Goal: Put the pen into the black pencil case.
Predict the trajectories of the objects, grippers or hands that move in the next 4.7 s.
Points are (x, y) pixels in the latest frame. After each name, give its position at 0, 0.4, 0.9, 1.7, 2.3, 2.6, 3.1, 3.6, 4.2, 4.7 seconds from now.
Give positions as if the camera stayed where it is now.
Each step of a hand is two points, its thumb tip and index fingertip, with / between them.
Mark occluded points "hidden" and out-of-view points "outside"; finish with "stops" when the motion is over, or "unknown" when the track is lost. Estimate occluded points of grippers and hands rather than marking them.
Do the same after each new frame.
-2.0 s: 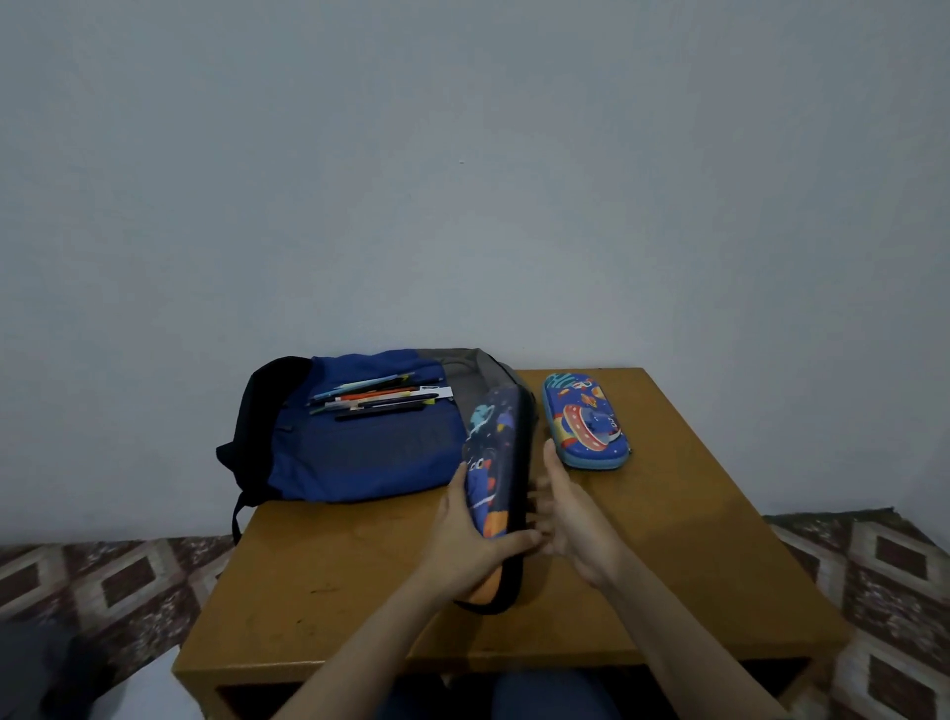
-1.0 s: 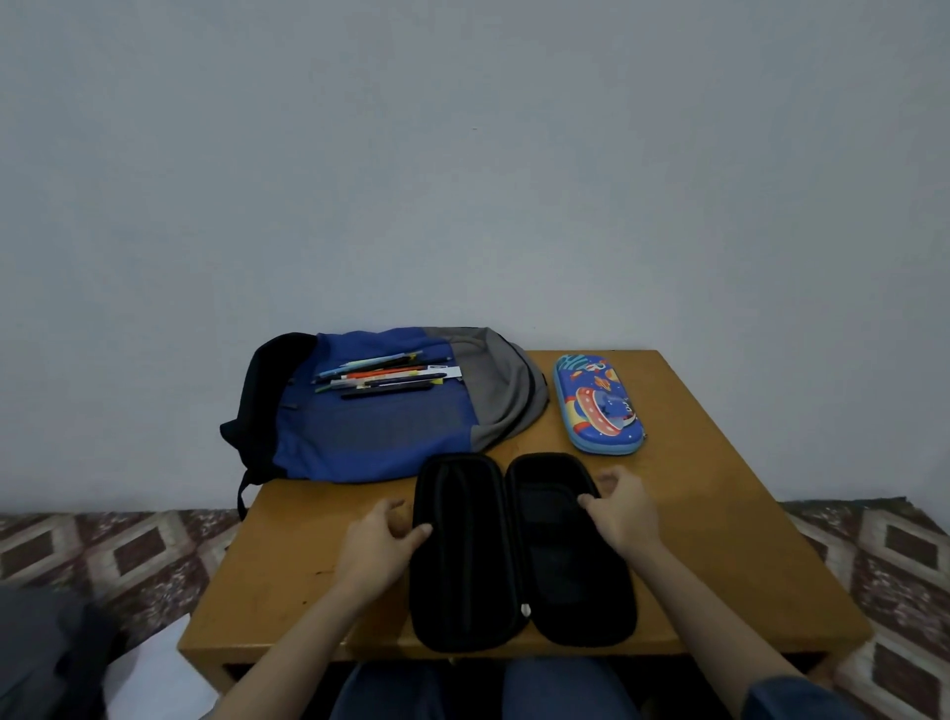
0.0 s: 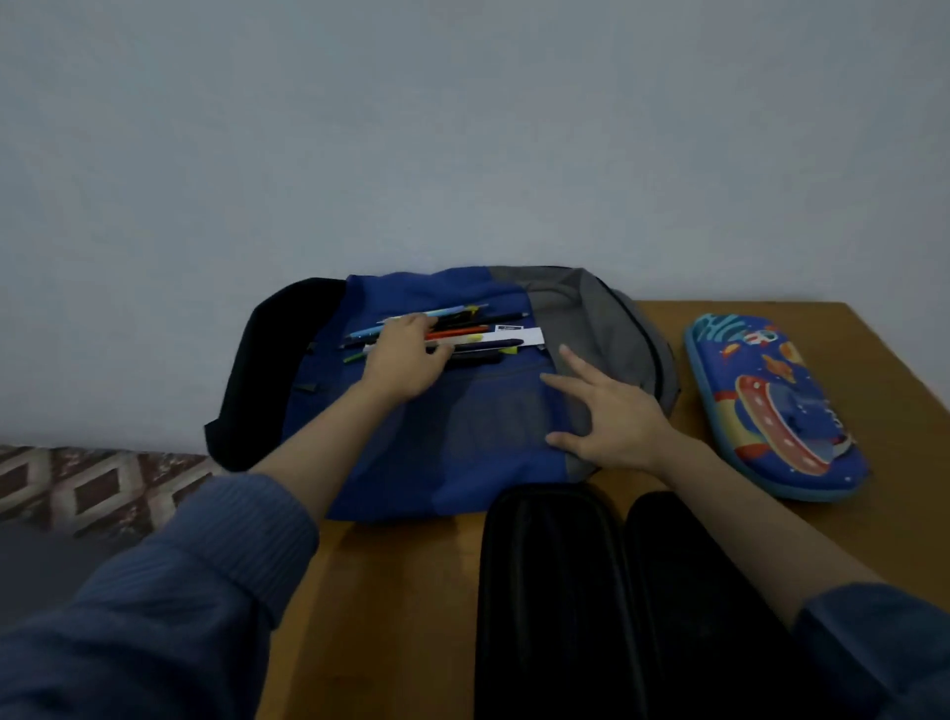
bunch of pens and rulers: (448, 336) (456, 339) (464, 368) (459, 418) (463, 418) (455, 414) (456, 419) (442, 414) (449, 436) (449, 436)
black pencil: hidden hidden hidden hidden hidden hidden hidden (464, 403) (513, 316) (466, 452)
small white eraser: (509, 328) (509, 328) (509, 328) (509, 328) (530, 366) stops
left hand: (449, 343)/(430, 324) (471, 321)/(446, 312) (496, 381)/(471, 354) (500, 438)/(476, 390) (528, 365)/(527, 345) (428, 395)/(422, 375) (469, 384)/(471, 379) (521, 393)/(523, 389) (516, 274)/(508, 264) (453, 402)/(436, 388)
right hand: (540, 432)/(537, 373) (536, 433)/(534, 374) (572, 426)/(555, 382) (569, 426)/(547, 382) (563, 429)/(545, 379) (563, 430)/(545, 380) (563, 431)/(544, 379) (565, 432)/(548, 380) (572, 443)/(555, 392) (536, 601)/(582, 593)

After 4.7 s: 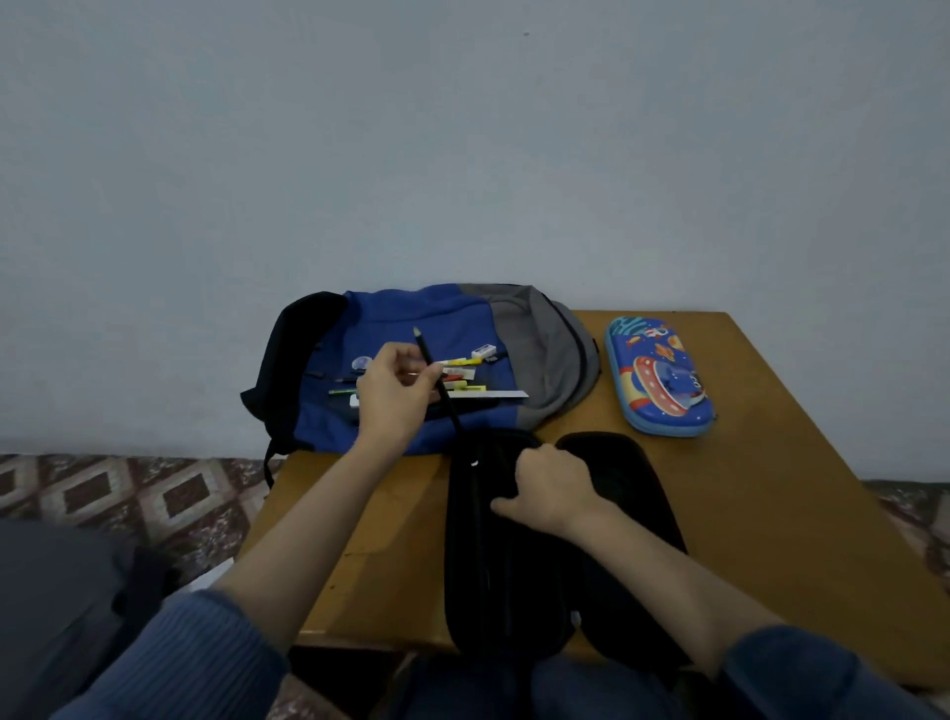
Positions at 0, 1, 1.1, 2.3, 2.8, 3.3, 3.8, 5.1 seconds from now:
black pencil: (441, 389) (505, 540) (508, 543) (537, 543) stops
dark pen with blue tip: hidden hidden hidden hidden (405, 375) (401, 374) (384, 356) (486, 504)
left hand: (433, 359)/(421, 350) (495, 484)/(486, 481) (489, 481)/(489, 491) (402, 401)/(402, 402) (357, 380)/(355, 371) (350, 390)/(347, 388) (326, 336)/(325, 332) (449, 433)/(443, 416)
right hand: (488, 496)/(520, 491) (513, 492)/(530, 518) (526, 481)/(528, 495) (552, 490)/(543, 449) (547, 481)/(546, 451) stops

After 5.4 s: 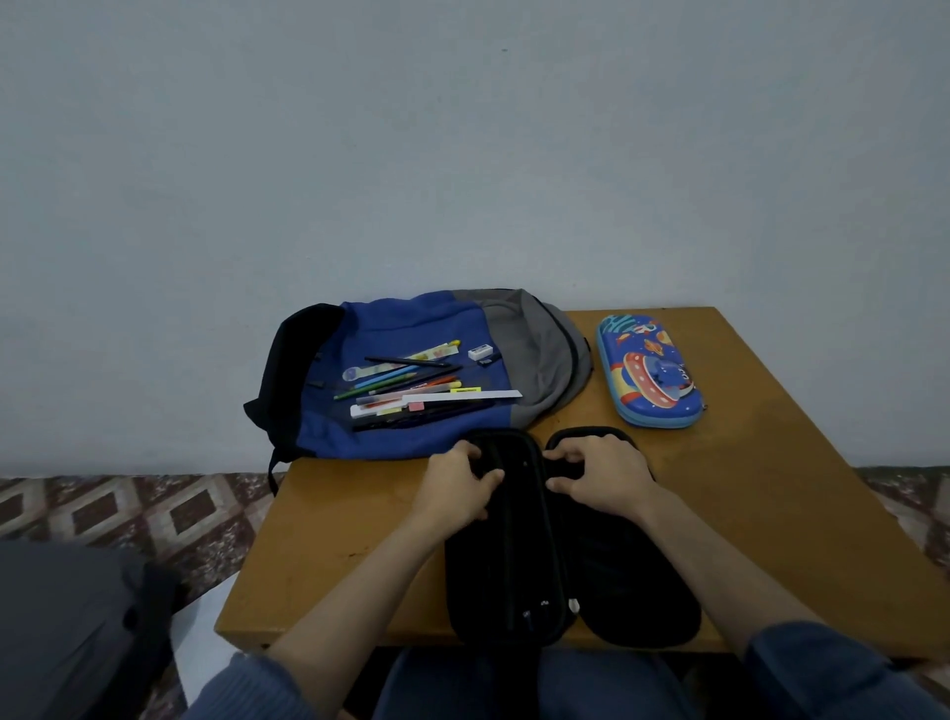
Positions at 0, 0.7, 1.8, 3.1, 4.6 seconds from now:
dark pen with blue tip: (508, 534) (530, 555) (535, 568) (535, 568) hidden
green pencil: (377, 386) (377, 386) (399, 378) (479, 467) (526, 552)
left hand: (500, 468)/(485, 447) (519, 523)/(505, 499) (381, 381)/(388, 368) (474, 450)/(457, 413) (512, 492)/(490, 454)

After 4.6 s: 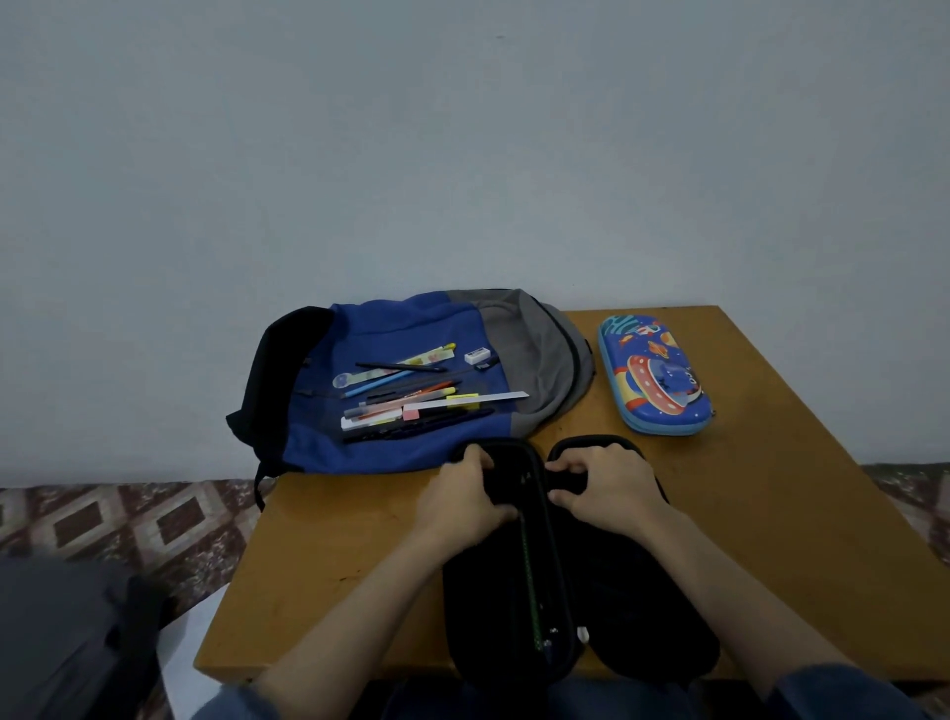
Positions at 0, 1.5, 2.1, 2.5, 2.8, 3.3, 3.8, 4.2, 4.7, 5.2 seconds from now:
green pencil: (530, 579) (520, 595) stops
light blue pencil: (377, 383) (418, 425) (483, 513) (500, 560) (521, 573) (518, 579) (523, 577) stops
left hand: (512, 507)/(489, 466) (400, 360)/(391, 333) (449, 453)/(443, 435) (494, 492)/(479, 489) (532, 528)/(509, 543) (526, 544)/(516, 554) (514, 528)/(503, 500) (507, 533)/(502, 524) (529, 570)/(507, 568) (517, 573)/(488, 533)

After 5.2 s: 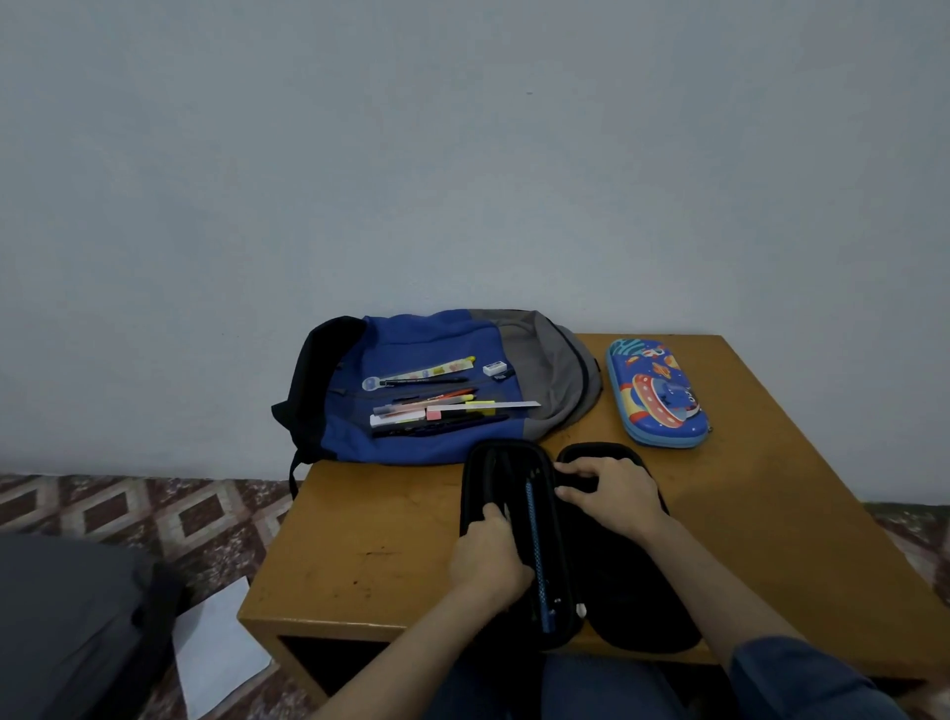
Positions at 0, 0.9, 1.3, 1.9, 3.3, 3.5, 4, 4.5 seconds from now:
dark purple pen: hidden (416, 396) (416, 396) (419, 397) (587, 447) (577, 478) (587, 533) (588, 552)
left hand: (525, 556)/(500, 521) (399, 451)/(373, 415) (388, 468)/(366, 434) (384, 465)/(369, 437) (478, 500)/(494, 473) (476, 499)/(493, 472) (474, 498)/(492, 473) (467, 471)/(457, 438)
right hand: (553, 484)/(552, 461) (537, 445)/(540, 444) (473, 422)/(469, 421) (441, 431)/(425, 410) (585, 417)/(591, 391) (568, 453)/(570, 425) (572, 481)/(574, 471) (563, 461)/(568, 449)

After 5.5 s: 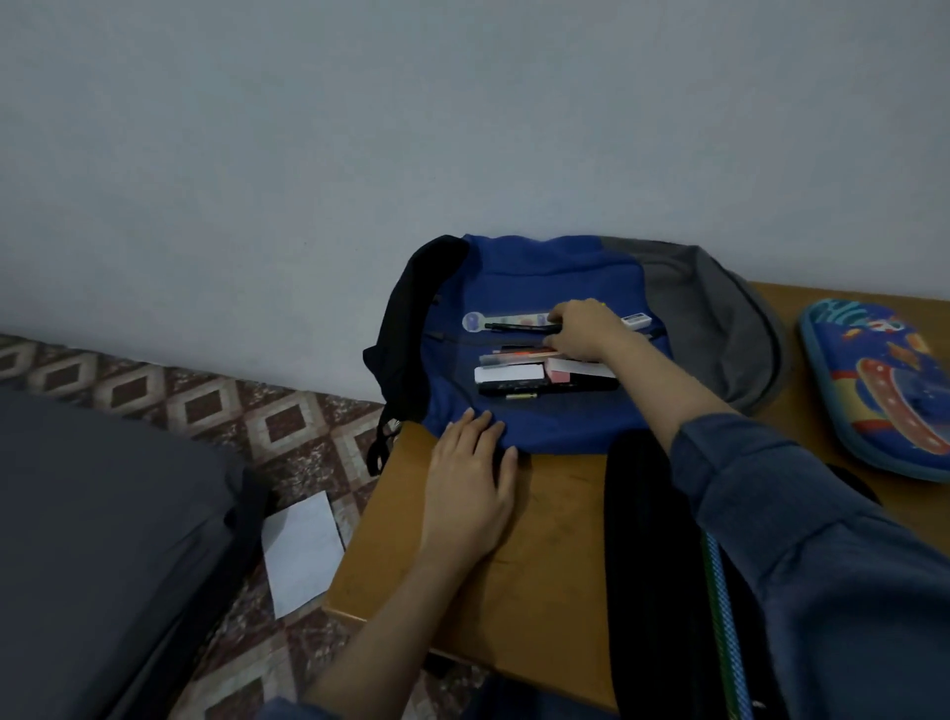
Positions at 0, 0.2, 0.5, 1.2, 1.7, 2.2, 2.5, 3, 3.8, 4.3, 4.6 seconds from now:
slim black pen: (540, 328) (541, 339) (555, 343) (842, 430) (801, 477) (783, 569) (789, 581) (790, 585) hidden hidden hidden
black pen with clear end: hidden hidden hidden hidden (564, 366) (564, 366) (564, 366) (564, 366) (548, 356) (537, 356) (563, 302)
left hand: (516, 443)/(502, 415) (516, 444)/(502, 412) (519, 445)/(504, 412) (587, 487)/(552, 424) (632, 552)/(616, 452) (630, 550)/(614, 454) (630, 548)/(616, 454) (624, 516)/(602, 442) (511, 449)/(497, 422) (512, 447)/(500, 418) (514, 450)/(500, 415)
right hand: (548, 340)/(550, 318) (551, 341)/(544, 335) (568, 342)/(568, 340) (826, 420)/(835, 432) (792, 470)/(803, 391) (772, 515)/(763, 487) (779, 525)/(769, 498) (767, 482)/(763, 458) (556, 349)/(550, 343) (544, 364)/(546, 357) (552, 299)/(561, 300)

